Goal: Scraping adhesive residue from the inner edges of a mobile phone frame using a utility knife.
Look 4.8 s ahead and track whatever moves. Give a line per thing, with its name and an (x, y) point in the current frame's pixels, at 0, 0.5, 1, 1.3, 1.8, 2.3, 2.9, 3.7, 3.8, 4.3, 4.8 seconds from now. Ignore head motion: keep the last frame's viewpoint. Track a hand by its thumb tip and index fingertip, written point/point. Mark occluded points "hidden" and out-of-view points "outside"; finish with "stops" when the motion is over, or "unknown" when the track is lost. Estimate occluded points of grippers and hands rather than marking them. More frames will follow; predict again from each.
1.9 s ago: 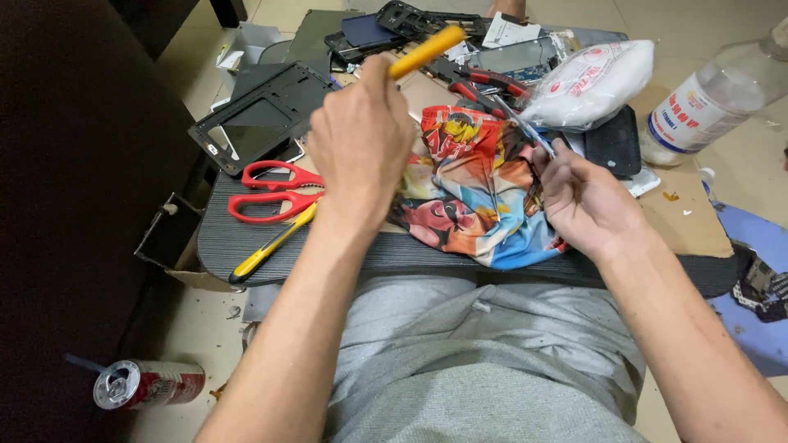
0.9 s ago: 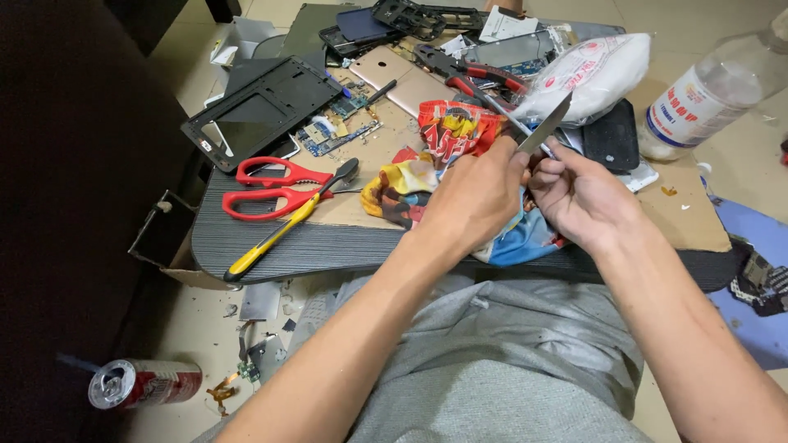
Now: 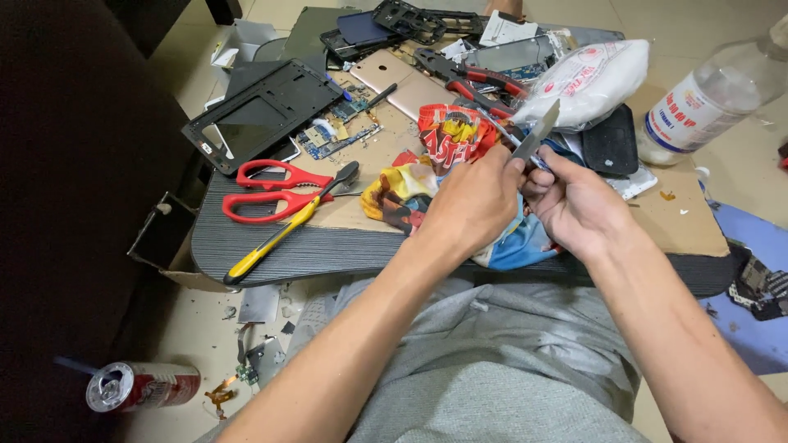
yellow-handled knife: (518, 156) (514, 155) (457, 122) (432, 137) (394, 160) stops
blue phone frame: (511, 138) (509, 137) (519, 136) (533, 135) (528, 143) (523, 148) stops
metal tweezers: (489, 187) (489, 187) (489, 187) (489, 187) (485, 157) (480, 126) (497, 170) hidden hidden hidden hidden
white plastic bag with red print: (584, 82) (584, 82) (584, 82) (606, 85) (597, 82) (577, 73) (579, 81) stops
left hand: (520, 165)/(514, 176) (515, 164)/(510, 176) (452, 127)/(460, 131) (436, 131)/(443, 109) (480, 193)/(471, 181) (489, 142)/(477, 147) (514, 180)/(503, 179) stops
right hand: (542, 144)/(543, 157) (542, 142)/(541, 153) (551, 139)/(546, 137) (540, 144)/(554, 136) (545, 145)/(547, 147) (548, 150)/(545, 150) (545, 154)/(533, 157) (532, 150)/(538, 148) (532, 150)/(537, 148) (530, 151)/(534, 148) (533, 148)/(540, 143)

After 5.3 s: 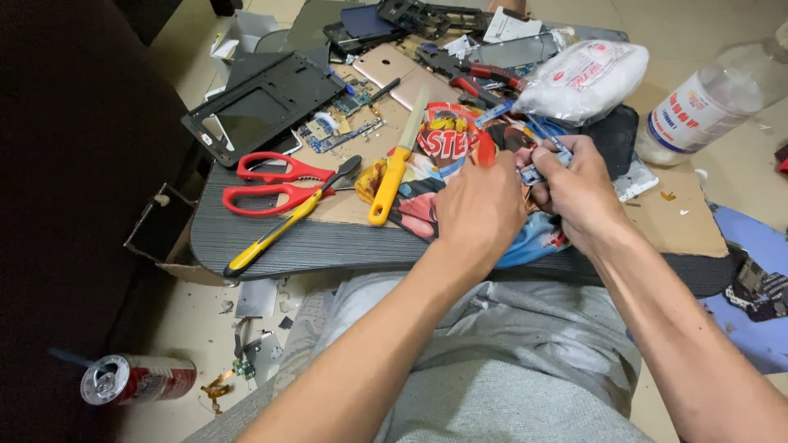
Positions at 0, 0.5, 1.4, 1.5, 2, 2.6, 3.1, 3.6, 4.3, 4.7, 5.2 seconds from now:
blue phone frame: (524, 140) (527, 137) (528, 130) (526, 132) (561, 105) (537, 124) (553, 132) (557, 128) (546, 135) (557, 143) (548, 142)
metal tweezers: hidden hidden hidden hidden hidden hidden (473, 144) (470, 159) (433, 138) (491, 157) (488, 171)
colorful printed cloth: (458, 170) (458, 170) (458, 170) (458, 170) (458, 170) (458, 170) (458, 170) (458, 170) (469, 191) (470, 180) (470, 180)
left hand: (511, 181)/(505, 177) (506, 183)/(500, 182) (513, 187)/(507, 178) (513, 188)/(508, 178) (485, 142)/(471, 128) (481, 133)/(480, 124) (494, 148)/(493, 148) (500, 155)/(491, 160) (464, 118)/(470, 134) (516, 166)/(507, 151) (514, 183)/(506, 171)
right hand: (538, 148)/(546, 145) (537, 152)/(550, 142) (534, 153)/(556, 130) (533, 153)/(556, 133) (549, 137)/(569, 143) (530, 149)/(522, 104) (616, 91)/(519, 110) (623, 92)/(535, 105) (608, 104)/(523, 113) (620, 115)/(530, 129) (606, 112)/(523, 135)

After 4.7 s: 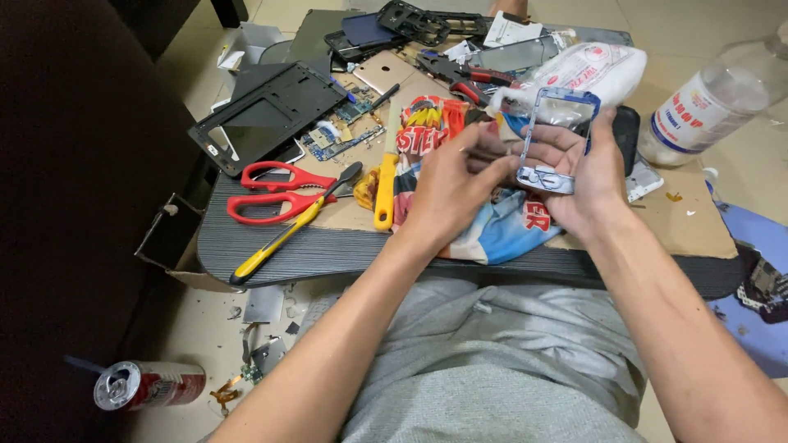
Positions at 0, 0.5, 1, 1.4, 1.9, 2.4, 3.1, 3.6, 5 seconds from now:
blue phone frame: (558, 140) (549, 139) (543, 139) stops
metal tweezers: (490, 156) (487, 169) (489, 174) (489, 187) (484, 181) (481, 181) (487, 184) stops
left hand: (515, 165)/(506, 150) (513, 182)/(505, 169) (506, 185)/(502, 176) (504, 198)/(500, 177) (499, 193)/(494, 179) (499, 192)/(493, 182) (499, 191)/(495, 189) (502, 190)/(497, 183) (506, 196)/(495, 188)
right hand: (621, 111)/(531, 127) (607, 107)/(524, 133) (594, 105)/(517, 135) (586, 106)/(517, 135) (505, 151)/(519, 137) (505, 153)/(518, 145) stops

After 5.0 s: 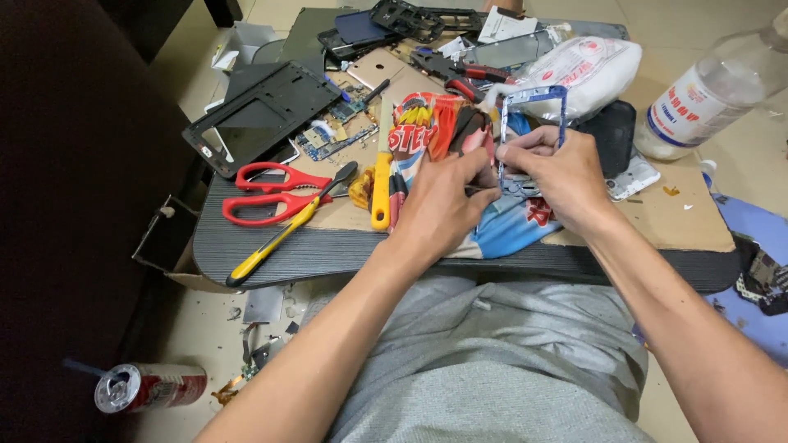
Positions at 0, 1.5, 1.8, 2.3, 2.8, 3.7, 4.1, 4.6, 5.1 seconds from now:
metal tweezers: (481, 188) (482, 186) (484, 189) (483, 188) (481, 183) (482, 189) (481, 193) (489, 174) (511, 212)
left hand: (499, 198)/(488, 190) (497, 194)/(490, 187) (496, 197)/(490, 193) (495, 199)/(490, 192) (496, 191)/(491, 184) (494, 198)/(488, 193) (455, 168)/(465, 153) (480, 193)/(494, 186) (476, 201)/(505, 196)

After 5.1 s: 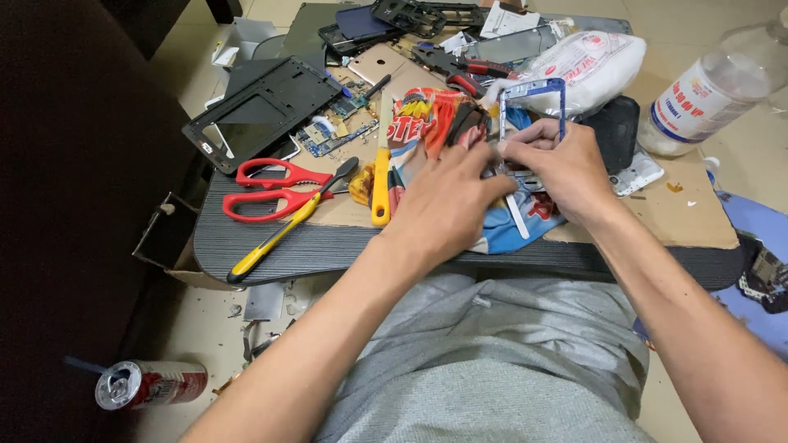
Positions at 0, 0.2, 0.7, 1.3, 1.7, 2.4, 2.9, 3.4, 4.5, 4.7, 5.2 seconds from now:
metal tweezers: (512, 207) (507, 208) (503, 200) (463, 116) (476, 170) (473, 179) (477, 181) (474, 176) (470, 169) stops
left hand: (478, 195)/(507, 190) (473, 195)/(505, 181) (483, 178)/(505, 178) (510, 142)/(497, 141) (498, 182)/(502, 164) (501, 190)/(491, 173) (503, 188)/(494, 175) (502, 187)/(489, 176) (503, 171)/(490, 177) stops

